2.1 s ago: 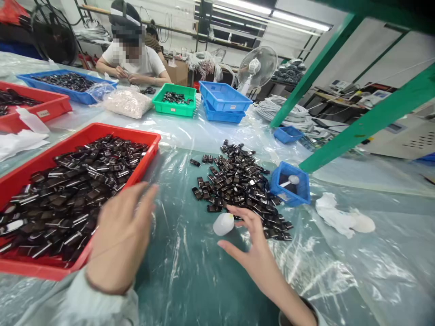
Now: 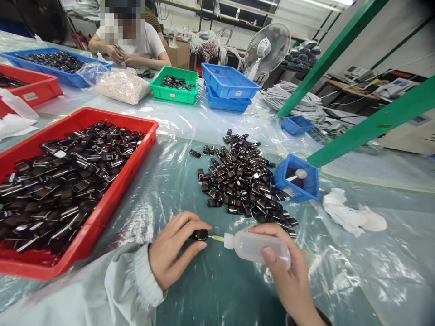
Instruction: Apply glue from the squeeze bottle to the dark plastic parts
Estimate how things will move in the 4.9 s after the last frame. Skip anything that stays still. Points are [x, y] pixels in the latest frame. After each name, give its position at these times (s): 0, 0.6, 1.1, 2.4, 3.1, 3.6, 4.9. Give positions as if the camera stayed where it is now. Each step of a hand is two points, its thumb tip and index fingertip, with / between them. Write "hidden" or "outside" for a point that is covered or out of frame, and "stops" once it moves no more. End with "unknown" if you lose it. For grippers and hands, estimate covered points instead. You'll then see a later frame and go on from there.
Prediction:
translucent glue squeeze bottle: [258, 248] [260, 250] [261, 252] [264, 248] [261, 226] [242, 220] [242, 220]
dark plastic part: [200, 235] [202, 248] [203, 249] [205, 242] [183, 208] [181, 207] [196, 240]
left hand: [202, 239]/[212, 229] [208, 253]/[215, 241] [209, 253]/[215, 243] [204, 247]/[212, 235] [182, 208]/[189, 201] [181, 208]/[188, 202] [191, 240]/[205, 227]
right hand: [261, 243]/[250, 236] [258, 249]/[251, 239] [258, 250]/[250, 240] [265, 249]/[254, 236] [257, 228]/[256, 216] [245, 235]/[261, 231] [205, 236]/[208, 235]

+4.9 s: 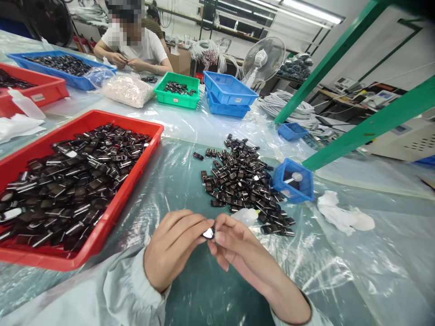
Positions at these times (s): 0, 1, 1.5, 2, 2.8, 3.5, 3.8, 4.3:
translucent glue squeeze bottle: [246, 216] [246, 216] [247, 220] [249, 219] [266, 244] [265, 248] [268, 249] [268, 250]
dark plastic part: hidden hidden [204, 184] [190, 219] [207, 222] [214, 235] [216, 241] [217, 243]
left hand: [201, 235]/[214, 222] [116, 188]/[104, 158] [209, 184]/[206, 177] [197, 213]/[190, 225] [205, 224]/[214, 217] [212, 239]/[222, 228] [216, 245]/[224, 234] [218, 248]/[224, 236]
right hand: [214, 231]/[216, 230] [266, 231]/[280, 215] [243, 227]/[247, 213] [248, 225]/[244, 207] [273, 241]/[252, 236] [267, 247]/[252, 234] [271, 245]/[258, 238] [268, 245]/[257, 241]

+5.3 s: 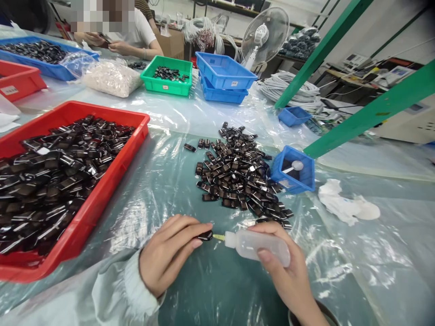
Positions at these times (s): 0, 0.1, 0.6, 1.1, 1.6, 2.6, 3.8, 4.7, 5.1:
translucent glue squeeze bottle: [260, 246] [260, 246] [260, 247] [261, 238] [233, 213] [235, 216] [235, 216] [238, 226] [249, 243]
dark plastic part: [204, 235] [204, 234] [203, 237] [186, 217] [170, 201] [179, 219] hidden hidden hidden
dark plastic part: hidden hidden hidden hidden hidden hidden hidden [173, 200] [179, 228]
left hand: [196, 238]/[214, 226] [197, 238]/[212, 223] [197, 240]/[210, 228] [181, 220]/[193, 209] [166, 195]/[177, 204] [174, 210]/[183, 230] [120, 187]/[134, 164] [183, 193]/[181, 200] [194, 226]/[183, 233]
right hand: [258, 244]/[252, 234] [258, 245]/[252, 234] [258, 244]/[250, 236] [268, 233]/[253, 214] [232, 226]/[245, 207] [190, 211]/[190, 216] [240, 217]/[255, 194] [229, 227]/[231, 211] [241, 235]/[237, 215]

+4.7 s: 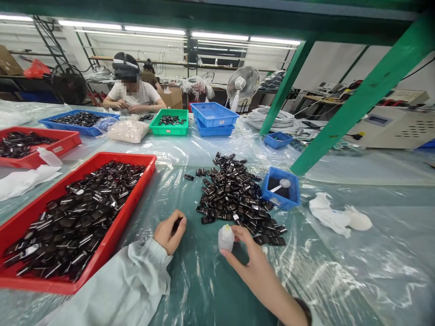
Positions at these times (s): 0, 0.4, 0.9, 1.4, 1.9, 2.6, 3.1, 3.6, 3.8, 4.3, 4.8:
translucent glue squeeze bottle: [226, 239] [231, 249] [233, 253] [231, 251] [232, 253] [233, 253] [233, 251] [234, 249] [235, 249] [234, 249] [226, 235]
dark plastic part: [176, 225] [182, 250] [188, 244] [192, 255] [193, 261] [194, 263] [197, 255] [197, 252] [197, 253] [197, 254] [179, 223]
left hand: [185, 217]/[184, 225] [194, 247]/[185, 255] [190, 244]/[198, 238] [199, 264]/[204, 246] [201, 269]/[206, 252] [201, 271]/[207, 255] [193, 257]/[206, 250] [192, 255]/[202, 243] [192, 256]/[201, 245] [191, 256]/[202, 246] [176, 227]/[181, 220]
right hand: [226, 246]/[225, 231] [233, 250]/[229, 233] [242, 252]/[232, 246] [242, 259]/[231, 249] [240, 259]/[233, 252] [240, 258]/[234, 254] [238, 259]/[235, 250] [241, 256]/[235, 246] [242, 255]/[236, 248] [240, 254]/[234, 249] [229, 242]/[228, 227]

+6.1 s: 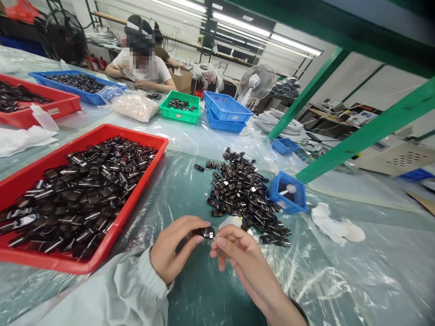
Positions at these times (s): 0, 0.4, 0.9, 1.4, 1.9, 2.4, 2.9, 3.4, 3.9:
translucent glue squeeze bottle: [231, 223] [231, 223] [231, 223] [231, 223] [260, 267] [291, 274] [280, 267] [274, 268] [245, 230]
dark plastic part: [205, 233] [206, 238] [206, 244] hidden hidden hidden hidden hidden hidden
left hand: [198, 234]/[209, 227] [200, 240]/[212, 231] [200, 246]/[214, 237] [154, 204]/[159, 185] [203, 193]/[202, 191] [268, 200]/[264, 196] [236, 204]/[236, 192] [197, 213]/[194, 201] [205, 223]/[204, 213]
right hand: [216, 236]/[217, 240] [217, 237]/[219, 241] [211, 239]/[208, 236] [234, 238]/[245, 213] [249, 273]/[252, 253] [275, 277]/[283, 260] [271, 269]/[269, 254] [267, 265]/[257, 253] [238, 229]/[232, 221]

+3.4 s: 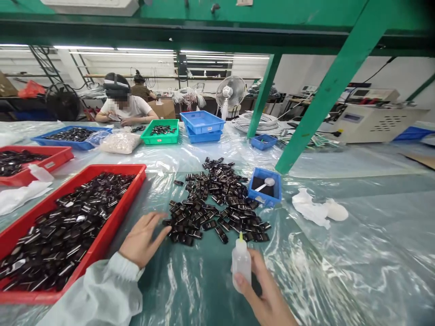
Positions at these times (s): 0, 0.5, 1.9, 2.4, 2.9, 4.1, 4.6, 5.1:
translucent glue squeeze bottle: [241, 264] [206, 232] [211, 233] [213, 232] [218, 239] [217, 241] stops
dark plastic part: hidden hidden [175, 241] [168, 252] [174, 242] [182, 253] [182, 255] [182, 257]
left hand: [171, 226]/[172, 215] [184, 235]/[183, 225] [177, 228]/[182, 244] [180, 245]/[164, 258] [170, 238]/[181, 243] [182, 257]/[188, 246] [181, 259]/[189, 249] [182, 260]/[190, 250]
right hand: [237, 264]/[233, 254] [203, 233]/[201, 227] [213, 236]/[212, 222] [215, 235]/[217, 223] [222, 239]/[218, 236] [224, 243]/[218, 241] [223, 241]/[218, 242] [220, 239]/[216, 242]

